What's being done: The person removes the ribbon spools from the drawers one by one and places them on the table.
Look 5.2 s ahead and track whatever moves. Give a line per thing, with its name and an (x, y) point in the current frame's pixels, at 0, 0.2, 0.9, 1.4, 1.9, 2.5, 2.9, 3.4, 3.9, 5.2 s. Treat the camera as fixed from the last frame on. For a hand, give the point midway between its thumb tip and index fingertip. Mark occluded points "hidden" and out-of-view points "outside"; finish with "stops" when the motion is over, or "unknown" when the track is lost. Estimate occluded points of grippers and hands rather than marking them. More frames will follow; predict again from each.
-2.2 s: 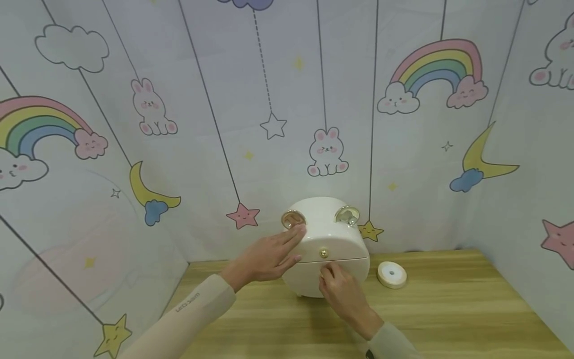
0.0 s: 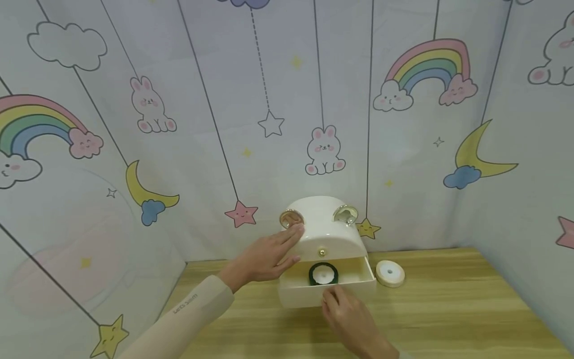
white middle drawer: (326, 285) (327, 286) (326, 291) (327, 295) stops
right hand: (319, 295) (320, 297) (320, 307) (322, 311) (323, 317) (323, 317) (321, 318) (322, 311) (323, 297) (318, 279)

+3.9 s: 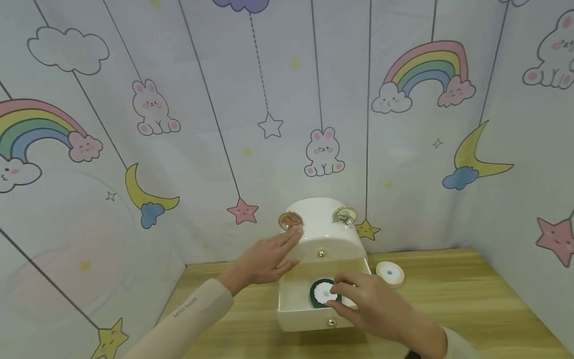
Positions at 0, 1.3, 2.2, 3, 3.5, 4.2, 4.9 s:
right hand: (323, 297) (318, 280) (312, 295) (315, 299) (316, 299) (320, 297) (324, 288)

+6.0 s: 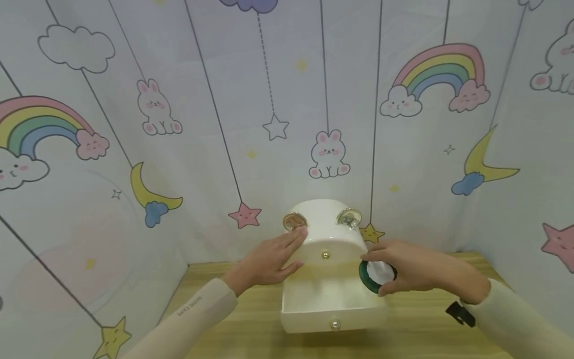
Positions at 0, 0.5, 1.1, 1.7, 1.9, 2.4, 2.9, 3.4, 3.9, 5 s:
dark green ribbon spool: (378, 273) (404, 266) (417, 267) (421, 275) (422, 275) (425, 275) (426, 278) (426, 278) (426, 279) (430, 283)
right hand: (362, 277) (385, 268) (401, 264) (405, 273) (408, 272) (411, 273) (412, 275) (410, 275) (410, 275) (405, 265)

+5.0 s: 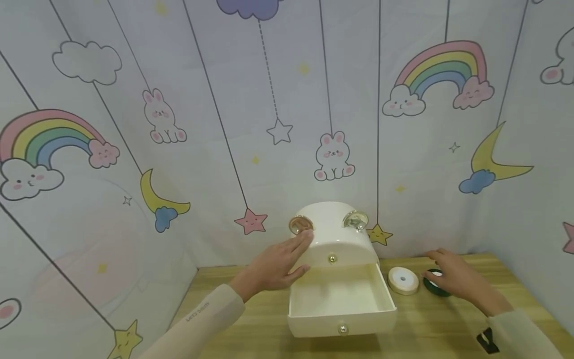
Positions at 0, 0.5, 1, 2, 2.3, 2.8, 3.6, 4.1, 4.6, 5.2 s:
right hand: (414, 265) (400, 275) (386, 282) (349, 316) (340, 326) (329, 338) (331, 334) (332, 333) (333, 332) (331, 319)

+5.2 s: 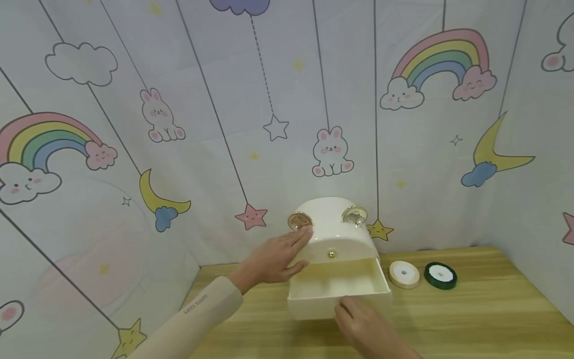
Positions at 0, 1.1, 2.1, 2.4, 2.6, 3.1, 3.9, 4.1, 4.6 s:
white middle drawer: (338, 293) (336, 280) (336, 273) stops
right hand: (330, 314) (327, 282) (326, 274) (327, 275) (326, 275) (324, 276) (329, 295) stops

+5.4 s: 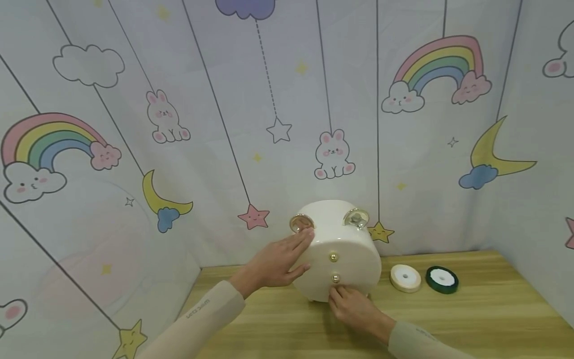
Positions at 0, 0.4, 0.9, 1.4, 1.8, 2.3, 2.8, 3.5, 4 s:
white curved bottom drawer: (335, 293) (336, 295) (337, 297) (338, 300) (339, 303) (339, 308) (341, 311) (342, 316) (343, 318)
right hand: (328, 294) (329, 294) (329, 301) (330, 308) (332, 318) (332, 332) (335, 337) (333, 347) (332, 348)

